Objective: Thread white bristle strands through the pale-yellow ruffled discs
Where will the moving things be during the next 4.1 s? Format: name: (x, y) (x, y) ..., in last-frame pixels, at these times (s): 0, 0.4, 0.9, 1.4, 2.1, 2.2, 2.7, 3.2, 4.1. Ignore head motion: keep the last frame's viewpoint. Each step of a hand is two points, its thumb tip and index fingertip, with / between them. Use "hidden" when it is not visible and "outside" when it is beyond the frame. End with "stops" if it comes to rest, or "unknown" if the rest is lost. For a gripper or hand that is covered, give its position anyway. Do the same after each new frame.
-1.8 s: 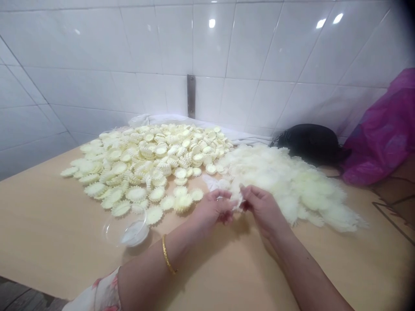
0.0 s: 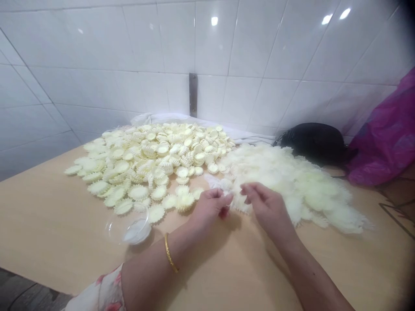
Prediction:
whitish ruffled disc: (229, 198) (227, 200) (228, 201) (233, 201) (234, 202) (235, 203) (238, 203) (238, 198) (239, 196)
left hand: (236, 195)/(223, 203) (235, 195)/(220, 202) (233, 198)/(228, 196) (232, 192)/(229, 196) (228, 189)/(231, 198) (230, 188)/(233, 196) (236, 196)/(235, 195) (235, 197)/(232, 204) (241, 200)/(234, 207)
right hand: (245, 186)/(241, 195) (234, 191)/(227, 202) (232, 194)/(228, 199) (236, 191)/(237, 202) (234, 193)/(244, 204) (233, 194)/(245, 205) (236, 190)/(250, 205) (241, 187)/(250, 204) (245, 182)/(254, 205)

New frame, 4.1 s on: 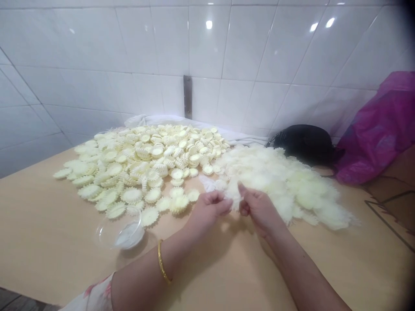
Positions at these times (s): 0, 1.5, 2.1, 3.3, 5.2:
whitish ruffled disc: (233, 197) (224, 195) (230, 200) hidden hidden
left hand: (235, 201)/(228, 207) (224, 193)/(220, 199) (229, 194)/(226, 204) (239, 188)/(238, 191) unknown
right hand: (238, 183)/(247, 206) (252, 184)/(253, 193) (232, 195)/(235, 202) (296, 216)/(289, 222) (140, 212)/(135, 215)

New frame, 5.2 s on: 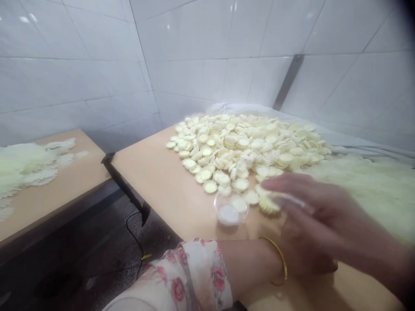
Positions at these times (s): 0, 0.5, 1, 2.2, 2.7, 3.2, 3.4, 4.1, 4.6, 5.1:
pale-yellow ruffled disc stack: (289, 200) hidden hidden hidden (383, 240) (373, 239) (363, 236) (344, 207) (360, 210) (373, 217)
right hand: (281, 201)/(268, 201) (222, 231)/(231, 233) (311, 187)/(300, 191) (308, 187)/(303, 193) (355, 223)/(345, 219) (354, 229)/(344, 219) (348, 228)/(336, 218) (350, 219)/(348, 200) (381, 222)/(368, 219) (379, 217)/(360, 206)

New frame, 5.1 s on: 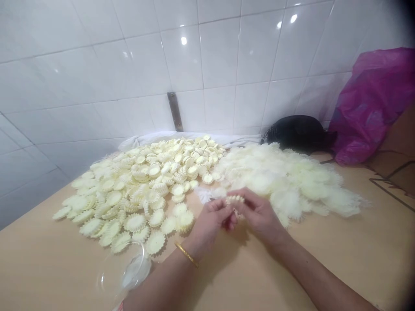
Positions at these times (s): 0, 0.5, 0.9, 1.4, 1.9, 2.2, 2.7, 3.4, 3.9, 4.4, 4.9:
pale-yellow ruffled disc stack: (233, 201) (238, 208) (242, 213) (242, 207) (235, 205) (237, 211) (240, 210) (232, 207) (232, 203) (206, 195) (215, 198)
left hand: (237, 206)/(233, 214) (232, 204)/(230, 211) (237, 205)/(234, 216) (238, 206)/(237, 211) (239, 206)/(237, 213) (239, 209)/(232, 219) (236, 204)/(233, 217) (231, 201)/(226, 208) (224, 193)/(225, 200) (208, 190)/(208, 196) (217, 193)/(212, 203)
right hand: (233, 201)/(227, 196) (236, 194)/(241, 202) (234, 197)/(237, 209) (242, 191)/(242, 200) (237, 194)/(240, 203) (235, 197)/(243, 209) (237, 194)/(246, 208) (241, 189)/(233, 194) (235, 198)/(236, 205) (238, 200)/(226, 195) (231, 205)/(223, 195)

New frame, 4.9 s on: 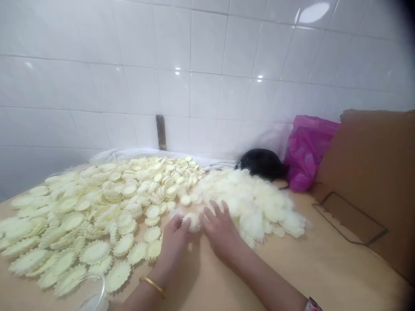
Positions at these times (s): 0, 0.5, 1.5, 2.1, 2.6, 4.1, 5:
pale-yellow ruffled disc stack: (191, 222) (195, 226) (204, 234) (211, 232) (209, 236) (204, 237) (207, 242)
right hand: (207, 230)/(200, 219) (223, 207)/(221, 197) (210, 221)/(209, 223) (212, 227)/(215, 238) (212, 228)/(210, 228) (209, 236)/(212, 247) (212, 233)/(210, 240)

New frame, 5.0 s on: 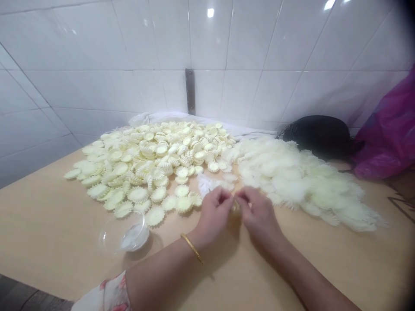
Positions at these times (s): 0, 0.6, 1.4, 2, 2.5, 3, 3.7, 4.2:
pale-yellow ruffled disc stack: (235, 206) (237, 203) (230, 196) (229, 196) (233, 200) (234, 210) (239, 204) (237, 205)
left hand: (234, 199)/(233, 203) (236, 196)/(233, 197) (231, 191)/(228, 199) (236, 195)/(230, 194) (240, 195)/(230, 203) (237, 192)/(230, 210) (247, 213)/(237, 206) (238, 210)/(224, 206)
right hand: (240, 198)/(237, 205) (240, 197)/(242, 207) (237, 196)/(235, 196) (244, 197)/(238, 198) (245, 189)/(238, 195) (237, 197)/(235, 203) (246, 192)/(247, 201) (254, 188)/(254, 196)

